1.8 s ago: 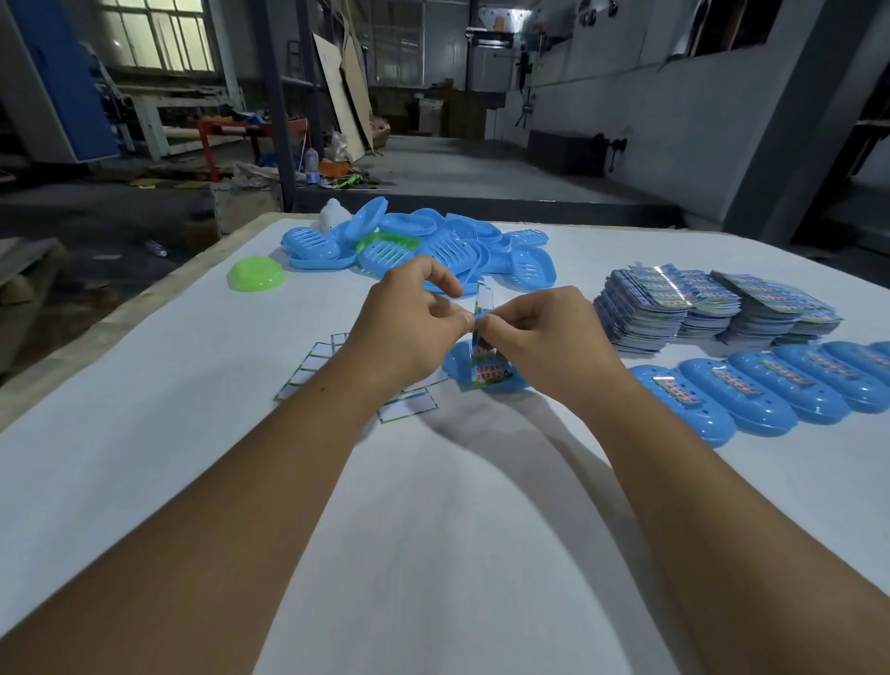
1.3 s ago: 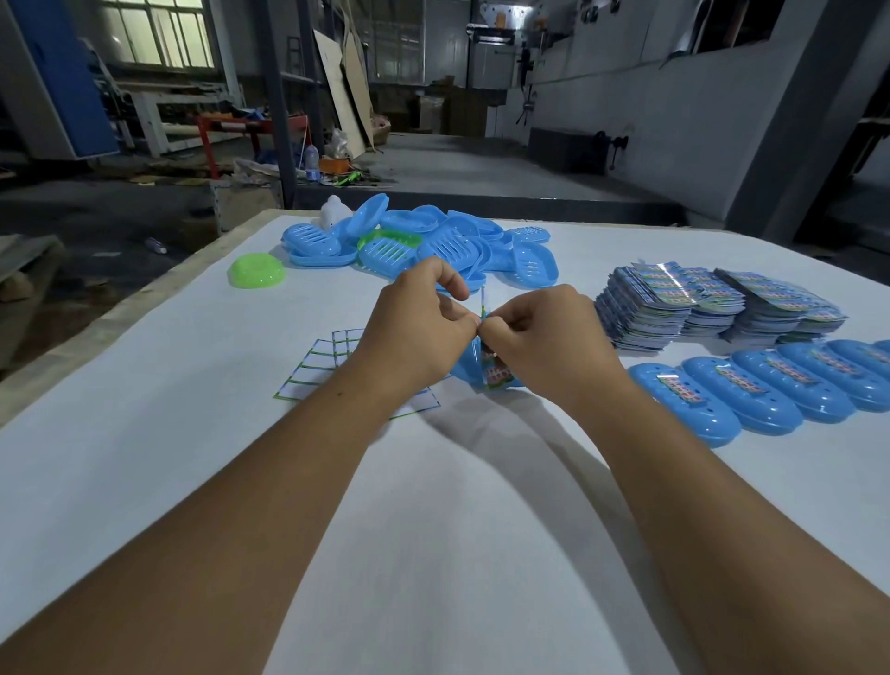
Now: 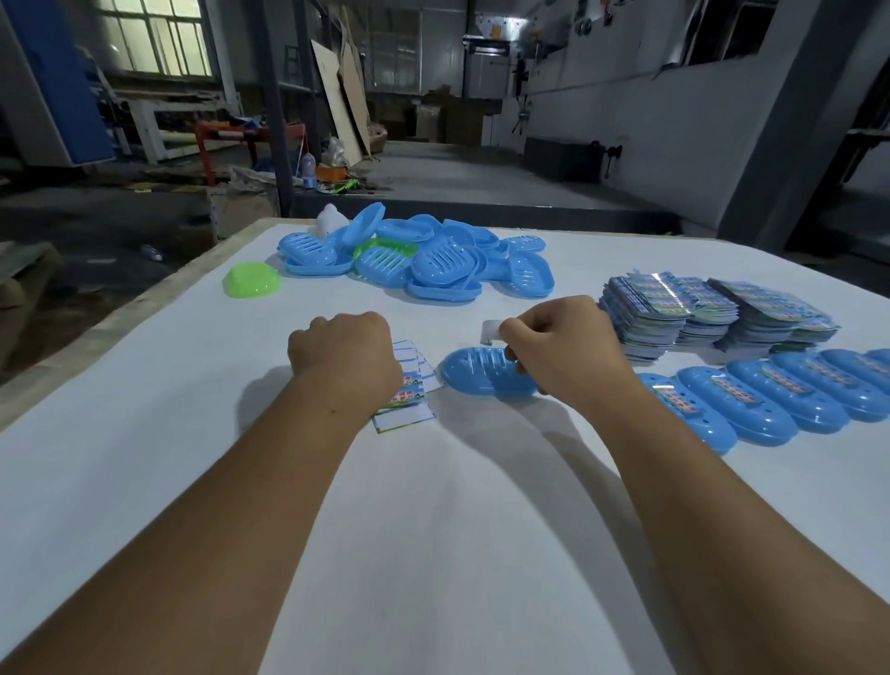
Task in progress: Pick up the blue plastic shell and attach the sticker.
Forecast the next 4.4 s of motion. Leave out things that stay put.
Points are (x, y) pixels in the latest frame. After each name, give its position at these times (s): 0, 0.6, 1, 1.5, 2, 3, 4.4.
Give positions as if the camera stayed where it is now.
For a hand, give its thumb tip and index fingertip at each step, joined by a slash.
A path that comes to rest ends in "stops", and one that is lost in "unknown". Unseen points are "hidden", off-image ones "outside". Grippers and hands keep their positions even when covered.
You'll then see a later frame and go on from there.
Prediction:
blue plastic shell: (488, 373) (488, 373) (488, 373) (488, 373) (488, 373) (511, 385) (634, 424)
sticker backing sheet: (405, 373) (354, 356) stops
small colorful sticker: (492, 331) (488, 333) (479, 320) (494, 328) (495, 357) hidden hidden
left hand: (374, 357)/(368, 339) (483, 334)/(488, 354) (474, 310)/(474, 335) (473, 316)/(467, 344) (476, 348)/(470, 368) (483, 335)/(460, 339) (463, 345)/(450, 335)
right hand: (516, 328)/(518, 355) (499, 330)/(508, 351) (479, 320)/(485, 354) (515, 325)/(519, 350) (507, 348)/(532, 376) (505, 347)/(528, 368) (576, 402)/(603, 390)

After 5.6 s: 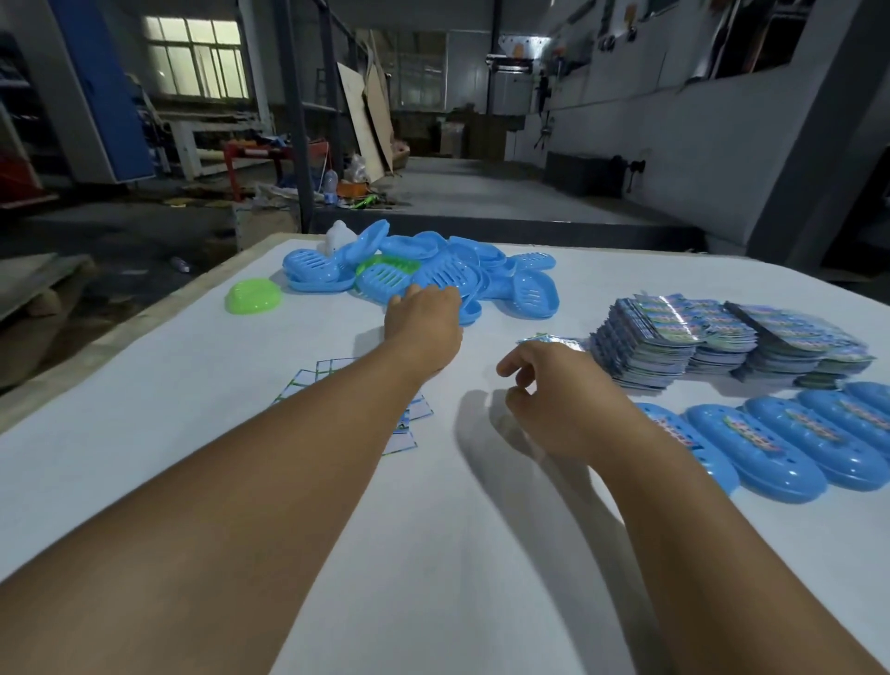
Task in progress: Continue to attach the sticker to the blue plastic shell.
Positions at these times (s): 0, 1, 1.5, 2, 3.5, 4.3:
blue plastic shell: (445, 278) (473, 328) (473, 380) (462, 405) (466, 411) (466, 411)
sticker backing sheet: (342, 370) (342, 370) (342, 370) (382, 401) (457, 344) (453, 352)
left hand: (453, 315)/(450, 298) (441, 320)/(452, 318) (381, 339)/(370, 357) (402, 409)/(364, 348) (442, 352)/(420, 317) (443, 357)/(432, 334)
right hand: (512, 384)/(499, 364) (468, 350)/(503, 300) (472, 401)/(479, 357) (467, 420)/(466, 381) (471, 355)/(481, 363) (467, 359)/(463, 388)

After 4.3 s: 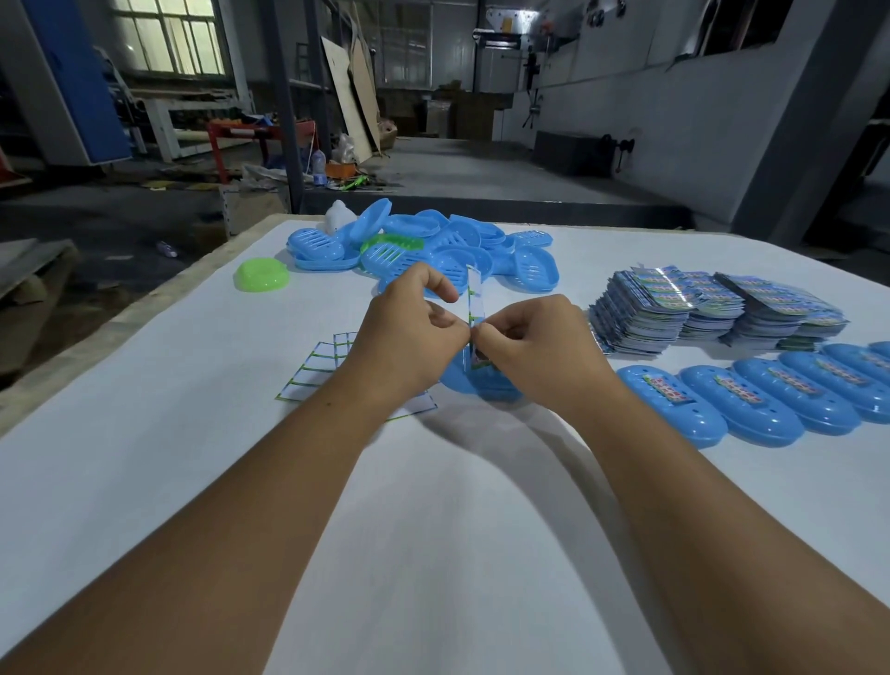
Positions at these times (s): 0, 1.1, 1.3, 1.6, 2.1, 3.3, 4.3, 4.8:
sticker backing sheet: (474, 317) (412, 347) (407, 364) (388, 359) (355, 351) stops
small colorful sticker: (476, 330) (501, 329) (495, 329) (495, 332) (487, 328) (488, 351) (490, 358) (500, 363)
left hand: (461, 325)/(452, 303) (390, 335)/(395, 332) (380, 360)/(382, 349) (448, 324)/(449, 333) (490, 320)/(499, 333) (477, 339)/(469, 355) (473, 350)/(459, 368) (477, 342)/(451, 331)
right hand: (483, 327)/(479, 354) (522, 321)/(519, 350) (514, 320)/(519, 345) (507, 320)/(516, 345) (496, 321)/(513, 342) (498, 342)/(520, 368) (500, 353)/(522, 373) (494, 347)/(532, 327)

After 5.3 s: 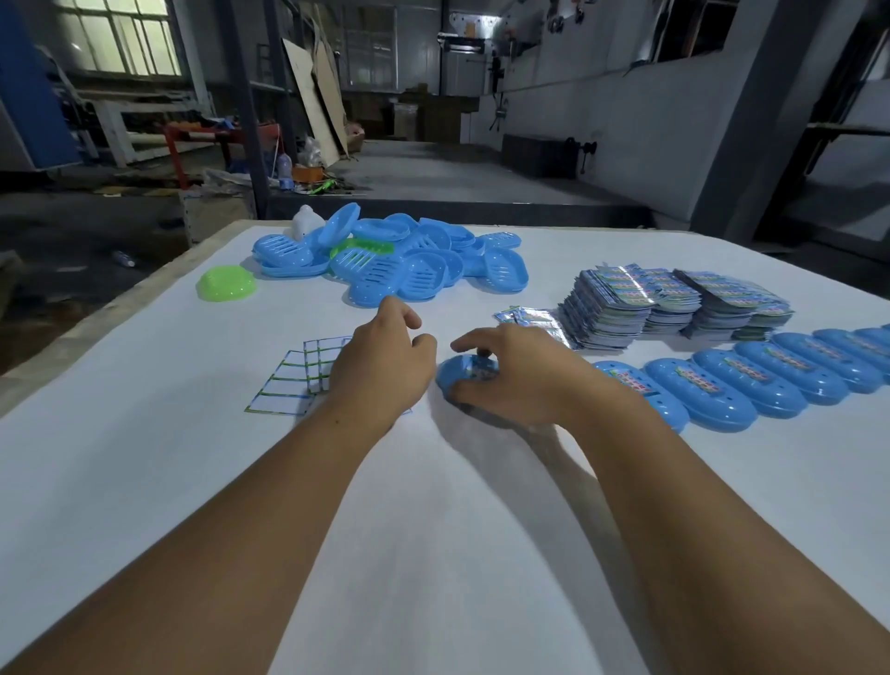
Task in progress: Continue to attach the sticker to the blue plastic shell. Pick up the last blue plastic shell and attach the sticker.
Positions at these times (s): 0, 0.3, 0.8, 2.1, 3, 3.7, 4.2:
blue plastic shell: (480, 377) (559, 415) (631, 416) (641, 398) stops
blue plastic shell: (377, 280) (377, 280) (377, 280) (381, 275) (450, 369) stops
sticker backing sheet: (325, 359) (325, 359) (325, 359) (325, 359) (368, 366) (383, 302) (445, 292)
small colorful sticker: (483, 369) hidden hidden (634, 385) stops
small colorful sticker: hidden hidden hidden (366, 387) (368, 385) (393, 338) (450, 329)
left hand: (418, 332)/(410, 322) (424, 338)/(416, 323) (426, 343)/(417, 330) (400, 290)/(363, 269) (369, 342)/(326, 332) (386, 305)/(369, 325) (425, 319)/(419, 340)
right hand: (449, 386)/(451, 349) (508, 390)/(570, 382) (602, 369)/(589, 348) (468, 344)/(460, 334) (448, 384)/(447, 347) (446, 365)/(454, 323) (470, 325)/(466, 306)

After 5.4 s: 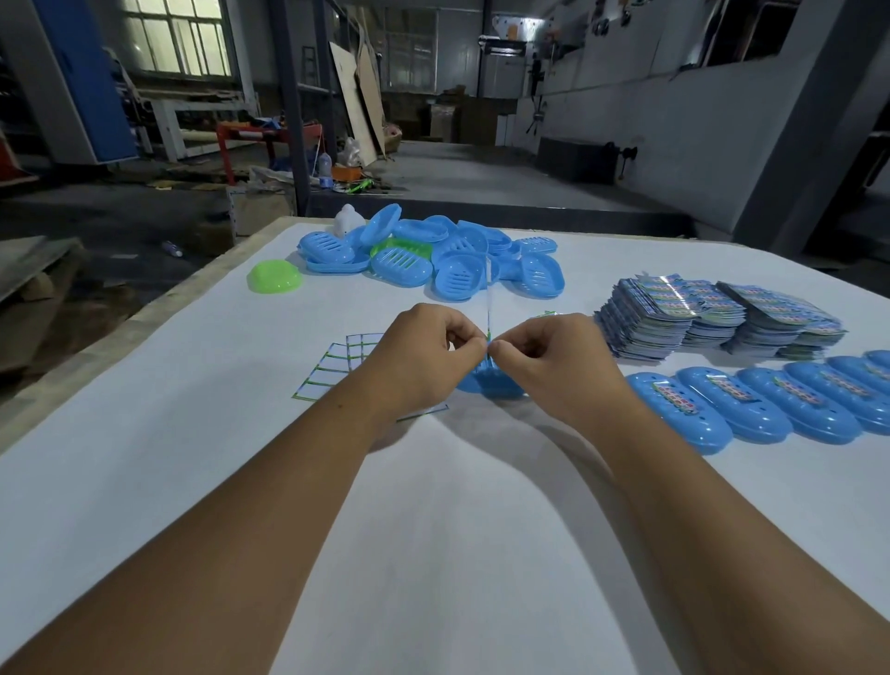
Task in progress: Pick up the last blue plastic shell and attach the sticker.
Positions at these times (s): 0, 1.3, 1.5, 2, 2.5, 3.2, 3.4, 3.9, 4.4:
sticker backing sheet: (489, 309) (405, 347) (387, 339) stops
small colorful sticker: (489, 344) (508, 341) (507, 337) (502, 338) (500, 329) (503, 336) (502, 344) (496, 358) (498, 356)
left hand: (481, 339)/(483, 354) (389, 347)/(366, 352) (426, 333)/(408, 338) (498, 336)/(502, 345) (497, 326)/(496, 337) (496, 316)/(489, 336) (488, 335)/(483, 350) (474, 350)/(472, 366) (484, 346)/(465, 360)
right hand: (498, 346)/(498, 366) (529, 343)/(559, 368) (532, 341)/(557, 365) (509, 339)/(518, 361) (511, 333)/(502, 354) (516, 328)/(536, 361) (520, 338)/(535, 364) (515, 351)/(524, 377) (509, 352)/(527, 374)

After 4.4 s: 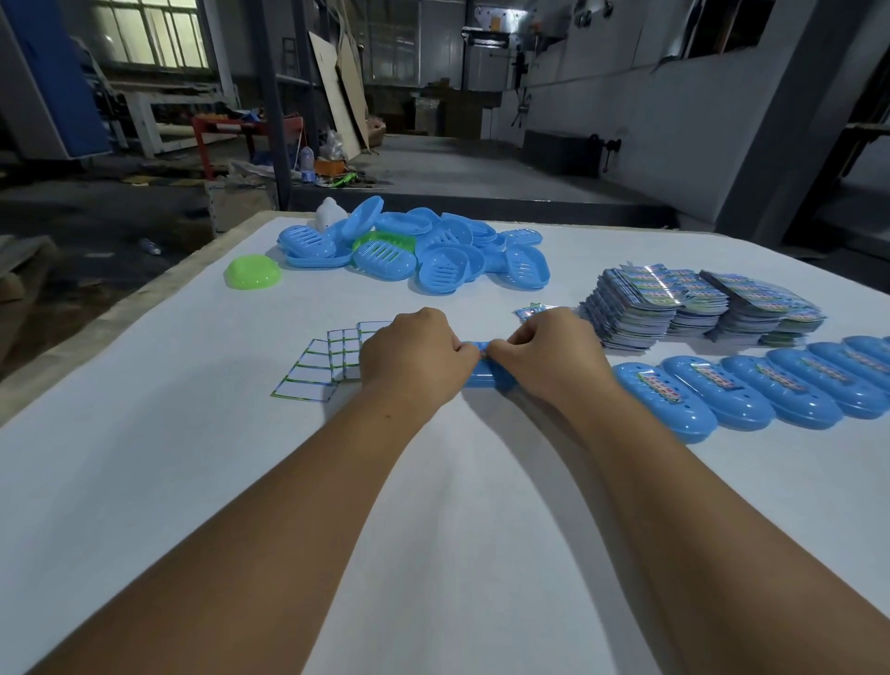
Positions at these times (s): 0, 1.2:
blue plastic shell: (485, 367) (595, 401)
left hand: (467, 339)/(448, 354) (449, 333)/(437, 321)
right hand: (493, 344)/(512, 366) (555, 380)/(586, 376)

